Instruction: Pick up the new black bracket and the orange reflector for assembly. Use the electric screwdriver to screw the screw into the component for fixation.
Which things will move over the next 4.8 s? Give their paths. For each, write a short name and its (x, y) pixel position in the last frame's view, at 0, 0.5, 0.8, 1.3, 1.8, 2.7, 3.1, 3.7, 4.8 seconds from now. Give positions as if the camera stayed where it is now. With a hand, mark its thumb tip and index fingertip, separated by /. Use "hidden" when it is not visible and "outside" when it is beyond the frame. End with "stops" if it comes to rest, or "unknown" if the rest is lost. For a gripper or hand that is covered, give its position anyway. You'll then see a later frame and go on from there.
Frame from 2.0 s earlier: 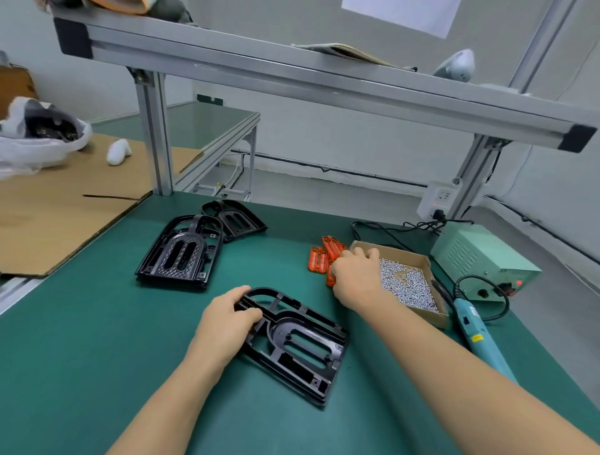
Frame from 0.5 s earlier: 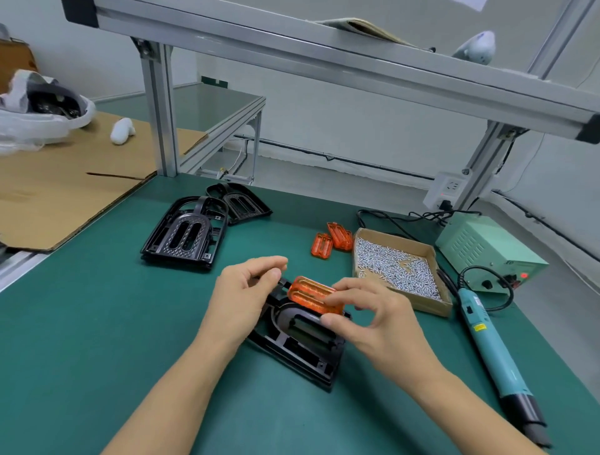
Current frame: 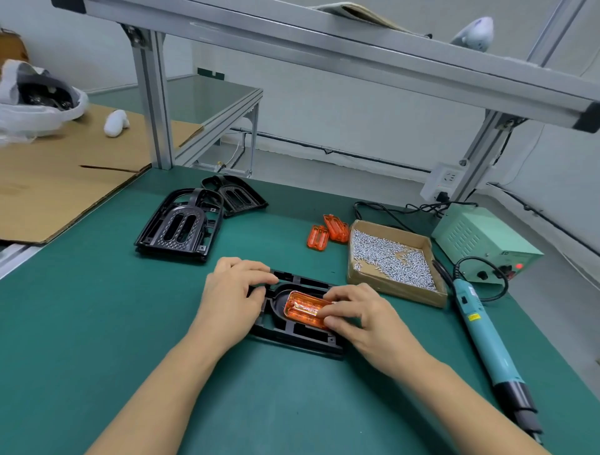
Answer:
orange reflector: (307, 310) (306, 314) (313, 317) (319, 320) stops
teal electric screwdriver: (489, 347) (489, 347) (489, 347) (498, 346) (499, 342) (532, 320) (547, 265) (498, 218) (482, 226)
small silver screw: hidden hidden hidden hidden hidden hidden (373, 251) (337, 277) (332, 278)
left hand: (260, 281)/(279, 275) (286, 298)/(306, 306) (286, 304)/(310, 309) (326, 276)/(343, 280) (391, 265)/(395, 268) (403, 256)/(407, 260) (372, 259)/(376, 251) (335, 289)/(339, 275) (334, 285)/(335, 271)
right hand: (322, 316)/(313, 311) (322, 318)/(312, 307) (392, 301)/(386, 281) (455, 325)/(488, 304) (456, 325)/(479, 316) (473, 314)/(480, 318) (497, 258)/(499, 241) (461, 189)/(479, 193) (443, 200)/(458, 199)

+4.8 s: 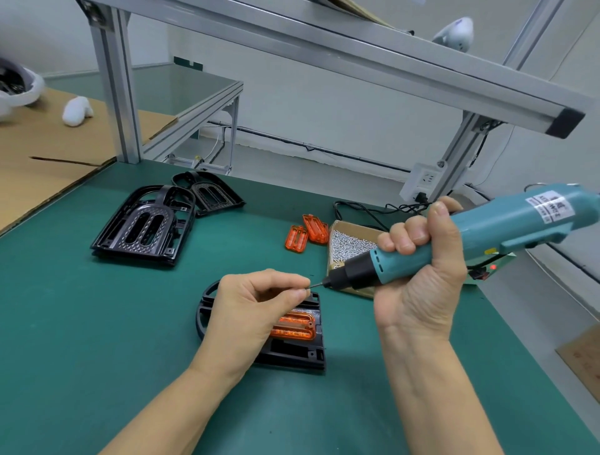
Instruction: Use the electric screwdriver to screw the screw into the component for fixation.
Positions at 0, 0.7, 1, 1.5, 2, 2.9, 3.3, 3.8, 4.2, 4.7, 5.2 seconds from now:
teal electric screwdriver: (469, 239) (450, 247) (443, 246) (414, 238) (382, 232) (360, 227) (370, 232) (398, 203) (512, 229) (529, 264) (512, 261)
small silver screw: (307, 287) (305, 296) (302, 296) (316, 320) (308, 322) (306, 323) (306, 325) hidden hidden hidden hidden
left hand: (310, 294)/(312, 279) (302, 300)/(306, 289) (303, 303)/(306, 270) (323, 353)/(310, 297) (321, 353)/(313, 319) (321, 351)/(313, 319) (320, 353)/(312, 321) (324, 358)/(314, 324) (335, 293)/(331, 296) (355, 262)/(355, 264) (349, 257)/(350, 258)
right hand: (424, 205)/(440, 204) (404, 219)/(419, 216) (405, 217)/(420, 216) (370, 225)/(383, 217) (346, 226)/(356, 217) (317, 234)/(331, 228) (326, 239)/(334, 224) (350, 202)/(366, 196) (456, 202)/(472, 209) (469, 237)/(486, 246) (455, 237)/(472, 243)

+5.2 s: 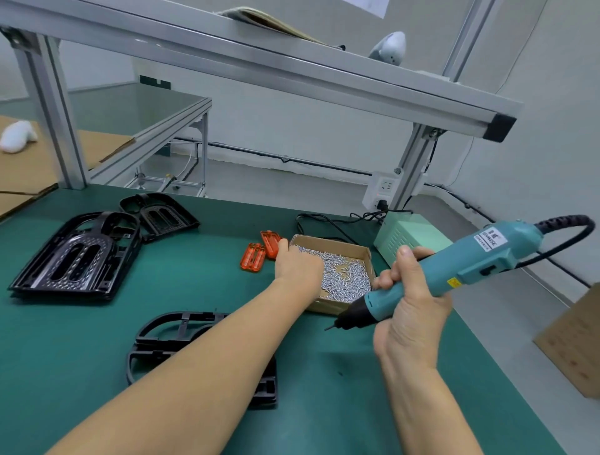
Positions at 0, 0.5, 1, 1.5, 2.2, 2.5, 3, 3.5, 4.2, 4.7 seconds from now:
teal electric screwdriver: (441, 273) (447, 272) (415, 263) (364, 247) (354, 249) (353, 247) (292, 249) (248, 248) (201, 244) (182, 243)
small silver screw: hidden hidden (239, 290) (222, 305) (218, 304) (218, 303) (199, 344) (191, 355) (183, 357) (181, 358)
left hand: (307, 272)/(308, 273) (312, 261)/(310, 269) (238, 292)/(248, 288) (218, 309)/(227, 301) (215, 311)/(223, 303) (213, 308)/(225, 299) (203, 322)/(201, 292) (208, 336)/(208, 301) stops
right hand: (398, 249)/(413, 254) (402, 245)/(418, 252) (384, 227)/(398, 240) (342, 206)/(354, 215) (317, 218)/(331, 217) (318, 214)/(333, 214) (262, 233)/(275, 229) (226, 242)/(237, 234) (183, 256)/(194, 235) (169, 259)/(183, 243)

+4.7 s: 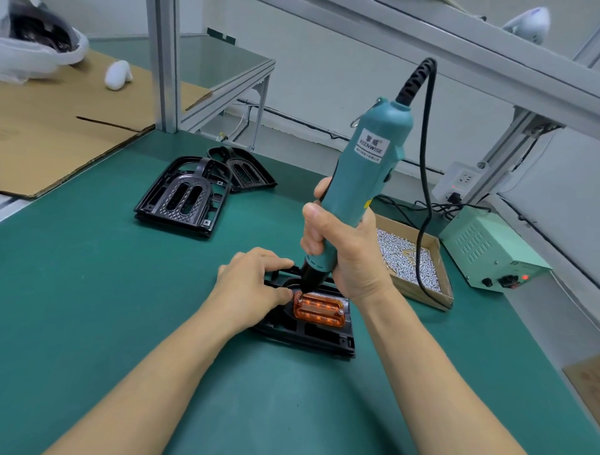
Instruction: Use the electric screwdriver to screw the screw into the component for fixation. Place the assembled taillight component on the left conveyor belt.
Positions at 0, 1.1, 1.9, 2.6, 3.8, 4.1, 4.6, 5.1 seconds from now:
black plastic bracket: (298, 311) (310, 325) (293, 299) (294, 298) (299, 308) (296, 299) (300, 247) (216, 222)
orange reflector: (319, 310) (325, 326) (310, 303) (310, 303) (312, 315) (307, 306) (300, 261) (220, 243)
teal electric screwdriver: (356, 192) (411, 224) (538, 314) (505, 360) (502, 345) stops
small silver screw: hidden hidden (329, 309) (328, 310) (331, 326) (326, 318) (299, 280) (229, 269)
small silver screw: (301, 296) (308, 310) (289, 293) (288, 293) (293, 299) (289, 291) (298, 239) (219, 214)
left hand: (292, 286)/(295, 256) (297, 276)/(299, 242) (276, 267)/(268, 238) (281, 271)/(258, 236) (286, 275)/(274, 226) (282, 266)/(270, 212) (273, 258)/(267, 212) (184, 252)/(165, 193)
right hand: (302, 208)/(313, 196) (365, 213)/(382, 216) (508, 284)/(513, 293) (473, 326)/(498, 339) (320, 290)/(318, 252) (313, 283)/(305, 255) (312, 266)/(327, 232) (253, 258)/(267, 205)

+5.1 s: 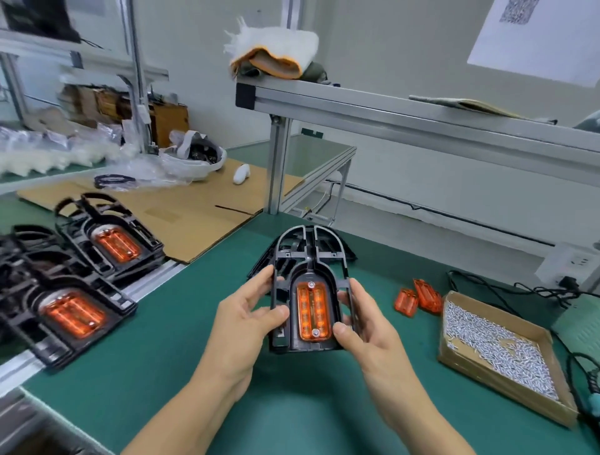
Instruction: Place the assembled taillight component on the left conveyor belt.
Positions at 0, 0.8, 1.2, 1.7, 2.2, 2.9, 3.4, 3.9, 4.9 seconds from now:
black plastic bracket: (311, 293) outside outside outside outside outside outside outside outside
orange reflector: (313, 310) (79, 283) outside outside outside outside outside outside outside
assembled black bracket with orange reflector: (66, 310) (66, 310) (81, 300) (88, 298) (57, 279) (50, 279) (72, 301) (81, 304) (57, 294)
left hand: (283, 314)/(276, 267) (51, 288)/(10, 244) outside outside outside outside (34, 349)/(7, 314) (59, 336)/(38, 308) (122, 311)/(127, 300)
right hand: (335, 325)/(350, 280) (126, 281)/(119, 241) (1, 302)/(29, 254) (20, 353)/(59, 282) outside/(24, 282) outside/(23, 276) (24, 353)/(45, 284) (52, 346)/(70, 280) (249, 301)/(259, 267)

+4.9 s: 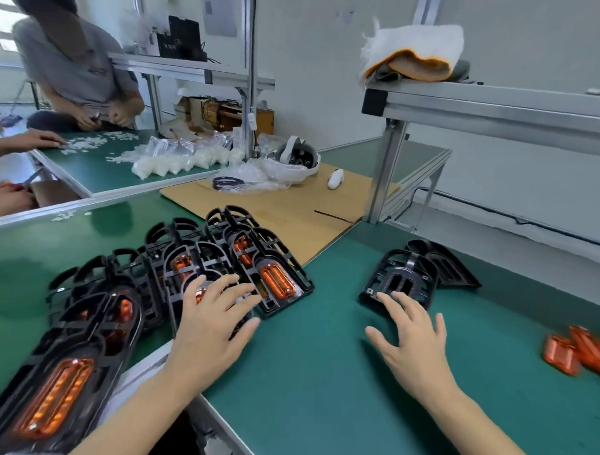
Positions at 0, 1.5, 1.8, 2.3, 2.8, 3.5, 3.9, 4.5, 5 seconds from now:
black plastic bracket: (64, 380) (64, 380) (64, 380) (47, 380) (89, 309) (100, 274) (108, 284) (113, 304) (170, 306)
assembled black bracket with orange reflector: (200, 286) (207, 298) (207, 298) (207, 298) (204, 298) (199, 260) (197, 263) stops
left hand: (259, 314)/(257, 303) (324, 301)/(328, 272) (180, 315)/(139, 265) (131, 336)/(102, 289) (148, 262)/(113, 246) (152, 242)/(129, 231) (176, 258)/(147, 236) (184, 264)/(156, 243) (373, 283)/(366, 253)
right hand: (369, 322)/(379, 286) (392, 324)/(413, 294) (368, 317)/(387, 284) (315, 320)/(331, 278) (205, 347)/(200, 298) (215, 285)/(187, 256) (219, 304)/(197, 272) (278, 298)/(258, 267) (383, 296)/(399, 269)

